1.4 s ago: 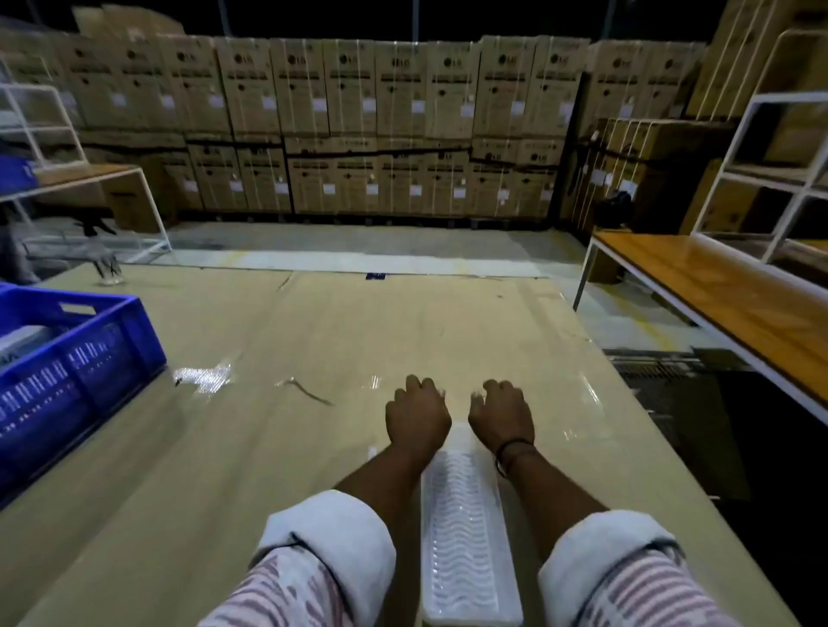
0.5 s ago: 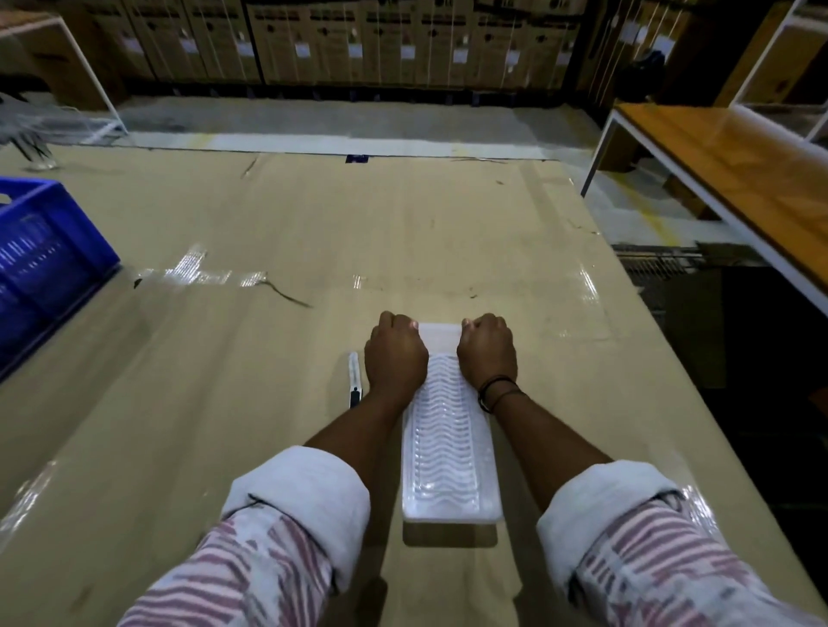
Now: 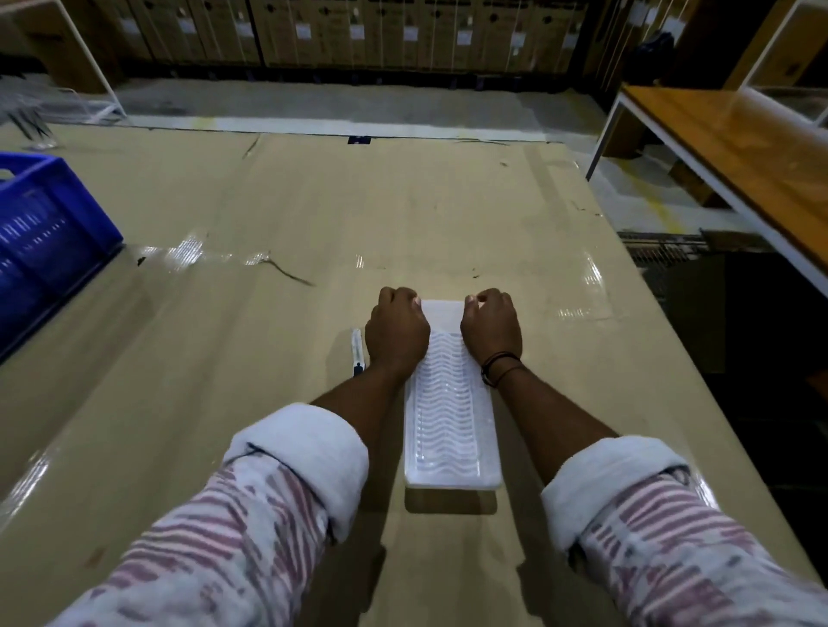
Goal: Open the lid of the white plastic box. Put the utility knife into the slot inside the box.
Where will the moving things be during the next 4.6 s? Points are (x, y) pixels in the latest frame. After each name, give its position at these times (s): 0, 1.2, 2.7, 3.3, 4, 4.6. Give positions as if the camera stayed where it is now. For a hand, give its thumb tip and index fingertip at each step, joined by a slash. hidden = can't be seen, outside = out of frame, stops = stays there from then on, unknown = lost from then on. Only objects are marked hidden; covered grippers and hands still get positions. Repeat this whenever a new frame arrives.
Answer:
translucent plastic box lid: (449, 387) (444, 388) (520, 396) (513, 400) stops
left hand: (414, 301)/(413, 300) (399, 374)/(421, 388) (410, 410)/(404, 396) (365, 421)/(340, 412) (354, 425)/(345, 426) (359, 422)/(343, 426)
right hand: (473, 298)/(480, 304) (413, 425)/(442, 390) (550, 432)/(545, 402) (531, 427)/(546, 396) (482, 415)/(488, 386) (430, 423)/(432, 396)

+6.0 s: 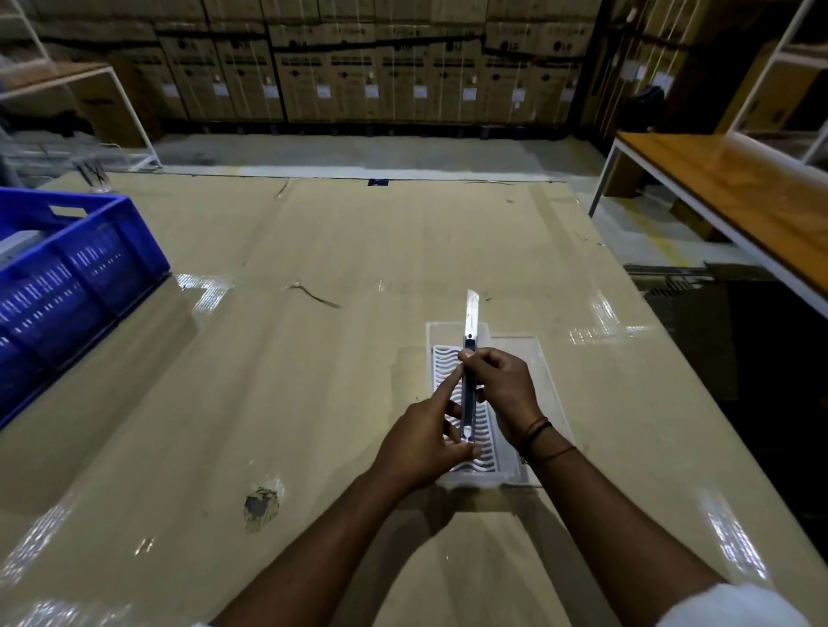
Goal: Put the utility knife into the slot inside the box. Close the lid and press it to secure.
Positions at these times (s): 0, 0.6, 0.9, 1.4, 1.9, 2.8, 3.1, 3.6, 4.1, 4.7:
utility knife: (468, 375) (464, 378) (462, 381) (461, 385) (457, 365) (460, 365) (461, 367) (456, 384) (454, 400) (451, 406)
left hand: (481, 449)/(467, 358) (481, 451)/(458, 364) (480, 450)/(458, 363) (481, 449)/(458, 366) (472, 422)/(450, 347) (467, 417)/(454, 343) (466, 414)/(461, 353) (431, 390)/(437, 367) stops
right hand: (465, 353)/(463, 375) (463, 366)/(454, 367) (465, 361)/(455, 371) (462, 375)/(452, 362) (458, 361)/(449, 333) (462, 378)/(463, 325) (462, 384)/(466, 328) (447, 402)/(456, 370) (455, 404)/(460, 402) (518, 407)/(555, 400)

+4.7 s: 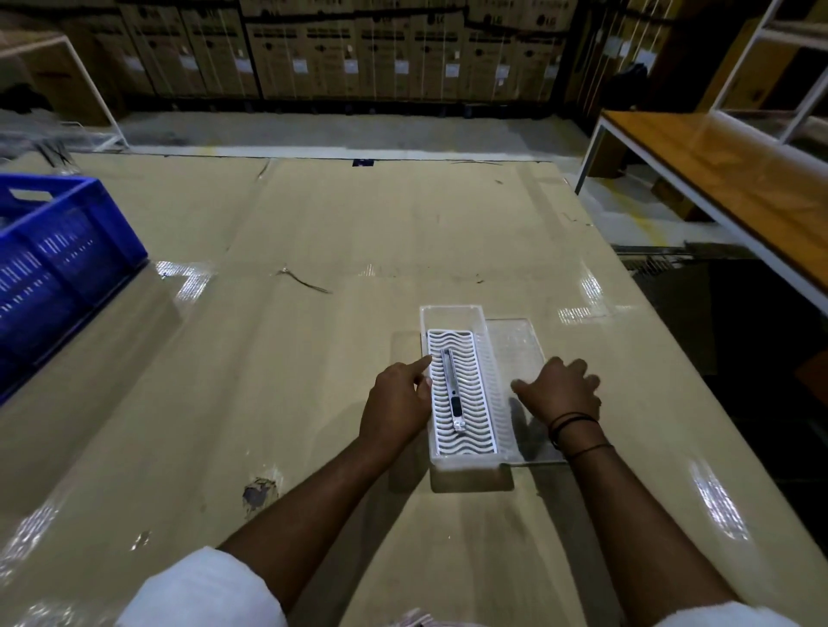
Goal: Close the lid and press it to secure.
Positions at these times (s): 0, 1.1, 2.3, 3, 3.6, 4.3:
translucent plastic box lid: (527, 387) (459, 361) (458, 380) stops
left hand: (428, 372)/(432, 349) (430, 376)/(421, 351) (429, 381)/(425, 368) (433, 382)/(426, 377) (440, 360)/(423, 334) (437, 341)/(421, 310)
right hand: (514, 388)/(550, 381) (429, 373)/(462, 342) (448, 380)/(476, 350) (458, 382)/(478, 351) (453, 359)/(470, 337) (449, 336)/(469, 307)

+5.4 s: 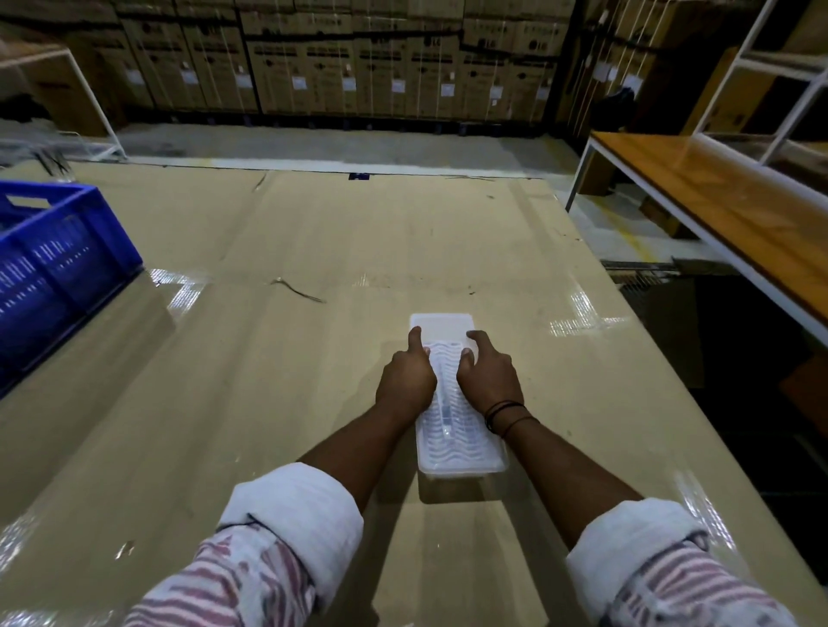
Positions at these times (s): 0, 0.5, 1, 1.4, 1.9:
translucent plastic box lid: (450, 388) (448, 388) (431, 390) stops
left hand: (424, 350)/(415, 328) (423, 346)/(414, 328) (407, 351)/(400, 326) (403, 352)/(393, 317) (384, 442)/(401, 343)
right hand: (468, 352)/(469, 335) (466, 351)/(467, 337) (437, 361)/(451, 338) (427, 361)/(450, 336) (457, 431)/(446, 351)

